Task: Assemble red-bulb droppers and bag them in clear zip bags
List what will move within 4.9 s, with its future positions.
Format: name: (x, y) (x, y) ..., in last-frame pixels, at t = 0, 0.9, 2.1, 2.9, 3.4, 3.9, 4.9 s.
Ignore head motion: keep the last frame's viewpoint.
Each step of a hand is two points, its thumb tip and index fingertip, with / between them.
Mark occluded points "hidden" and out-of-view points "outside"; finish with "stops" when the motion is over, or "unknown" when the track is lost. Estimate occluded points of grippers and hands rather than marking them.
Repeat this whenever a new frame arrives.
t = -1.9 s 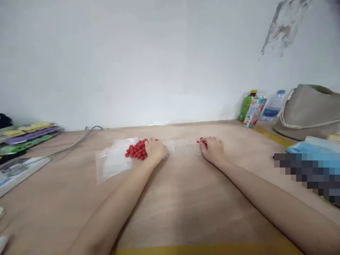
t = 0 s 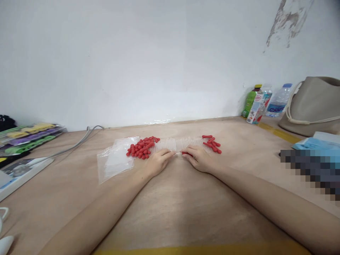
red rubber bulb: (185, 152) (185, 156) (186, 157) (198, 142) (211, 137) (227, 121) hidden
clear glass dropper tube: (175, 153) (175, 156) (175, 158) (186, 143) (199, 138) (214, 131) hidden
left hand: (171, 157)/(176, 154) (169, 159)/(179, 156) (174, 160)/(178, 157) (172, 158)/(169, 145) (169, 157)/(168, 151) stops
right hand: (184, 155)/(180, 154) (184, 157)/(180, 158) (183, 159)/(183, 159) (193, 142)/(191, 142) (206, 135)/(208, 137) (222, 119)/(220, 124) (208, 140)/(210, 144)

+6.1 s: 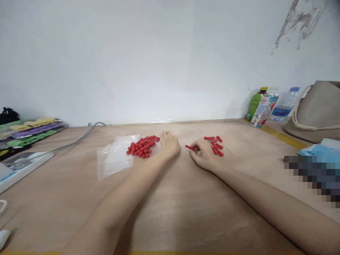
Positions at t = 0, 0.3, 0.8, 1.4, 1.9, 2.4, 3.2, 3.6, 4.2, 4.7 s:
red rubber bulb: (190, 147) (191, 147) (192, 146) (189, 150) (187, 154) (187, 156) (188, 157) (187, 157) (187, 161) (203, 122)
clear glass dropper tube: hidden hidden (179, 146) (173, 151) (175, 153) (176, 157) (177, 157) (177, 158) (177, 160) (199, 139)
left hand: (177, 143)/(173, 142) (177, 144)/(172, 141) (177, 143)/(172, 141) (165, 153)/(170, 151) (167, 156)/(174, 153) (167, 158)/(178, 156) (169, 160)/(178, 157) (172, 160)/(177, 157) (174, 162)/(180, 160) (175, 160)/(176, 145)
right hand: (191, 150)/(191, 149) (190, 150)/(192, 150) (192, 149)/(187, 146) (187, 152)/(184, 149) (185, 156)/(180, 154) (186, 157)/(183, 160) (186, 158)/(184, 160) (185, 158)/(182, 160) (184, 162)/(181, 163) (200, 126)/(200, 120)

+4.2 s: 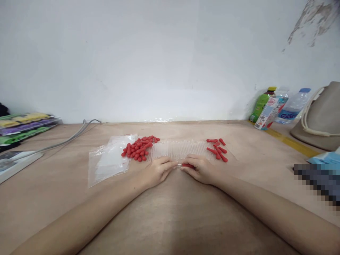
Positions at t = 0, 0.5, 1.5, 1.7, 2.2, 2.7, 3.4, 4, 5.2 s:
red rubber bulb: (187, 166) (206, 124) hidden hidden (219, 140) stops
clear glass dropper tube: (176, 165) (201, 143) hidden hidden hidden hidden hidden hidden hidden
red rubber bulb: (212, 141) (212, 141) (212, 140) (211, 139) (186, 147) (187, 149) (189, 152) (186, 154) (185, 158)
clear glass dropper tube: hidden hidden hidden hidden hidden (167, 142) (173, 153) (175, 154) (175, 158)
left hand: (173, 168)/(180, 164) (174, 165)/(176, 149) (166, 158)/(163, 157) (165, 155)/(162, 152) (169, 139)/(162, 139) (168, 130)/(167, 136) (171, 155)/(173, 154) (171, 157)/(175, 155) (171, 161)/(178, 158)
right hand: (184, 167)/(181, 168) (203, 129)/(203, 121) (210, 141)/(210, 143) (210, 138)/(210, 141) (190, 150)/(182, 146) (189, 152)/(189, 150) (186, 154)/(186, 152) (184, 157)/(181, 155) (184, 161)/(182, 159)

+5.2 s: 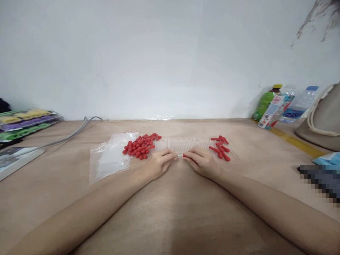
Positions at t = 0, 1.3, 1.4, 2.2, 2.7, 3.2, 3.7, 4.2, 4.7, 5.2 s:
red rubber bulb: (186, 156) (188, 157) (188, 156) (188, 161) (189, 151) (226, 125) (230, 134) (228, 136) (225, 139) (225, 139)
clear glass dropper tube: (176, 157) (177, 157) (176, 156) (177, 161) (177, 154) (230, 142) (234, 147) hidden hidden hidden
red rubber bulb: (220, 143) (220, 143) (220, 143) (220, 143) (220, 143) (220, 143) (220, 143) (220, 143) (189, 151) (187, 154)
left hand: (173, 159)/(179, 156) (172, 159)/(179, 156) (173, 159)/(176, 154) (176, 163)/(179, 159) (176, 159)/(179, 155) (174, 158)/(177, 150) (174, 159)/(176, 153) (172, 158)/(172, 150) (170, 149)/(167, 144) (172, 141)/(167, 142)
right hand: (186, 159)/(183, 157) (184, 159)/(182, 159) (185, 159)/(181, 157) (183, 163)/(185, 165) (182, 156)/(181, 151) (222, 126)/(223, 121) (222, 135)/(224, 132) (216, 140)/(217, 143) (187, 152)/(186, 149) (185, 156)/(183, 155)

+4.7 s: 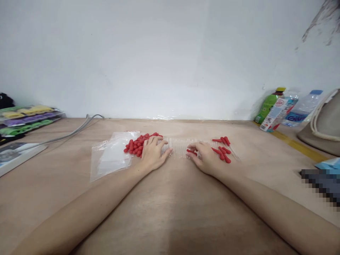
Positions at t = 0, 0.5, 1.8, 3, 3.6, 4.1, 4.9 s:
red rubber bulb: (191, 151) (189, 154) (191, 156) (192, 156) (192, 157) (192, 149) (233, 136)
clear glass dropper tube: hidden (173, 146) (179, 155) (179, 156) (179, 157) (180, 153) (239, 149)
left hand: (171, 149)/(168, 144) (173, 141)/(168, 142) (174, 158)/(180, 155) (176, 158)/(177, 156) (179, 159)/(180, 159) (180, 156)/(181, 155) (176, 156)/(176, 151)
right hand: (188, 153)/(188, 149) (186, 156)/(184, 155) (188, 159)/(185, 159) (188, 159)/(187, 157) (188, 159)/(187, 160) (186, 153)/(185, 148) (228, 137)/(228, 136)

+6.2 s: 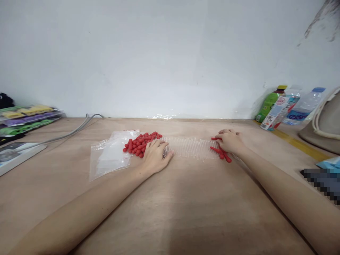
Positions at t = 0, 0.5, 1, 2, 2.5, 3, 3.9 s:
red rubber bulb: (216, 139) (207, 130) (190, 150) (190, 153) (191, 154) (191, 158) (193, 154)
clear glass dropper tube: hidden hidden (172, 146) (178, 151) (179, 154) stops
left hand: (173, 152)/(170, 146) (167, 144)/(164, 143) (171, 142)/(164, 140) (174, 153)/(177, 152) (173, 156)/(179, 155) (172, 158)/(182, 157) (177, 157)/(179, 155)
right hand: (219, 140)/(215, 141) (207, 134)/(206, 133) (191, 153)/(187, 149) (189, 156)/(189, 155) (189, 158)/(187, 158) (189, 160)/(186, 160) (190, 157)/(189, 156)

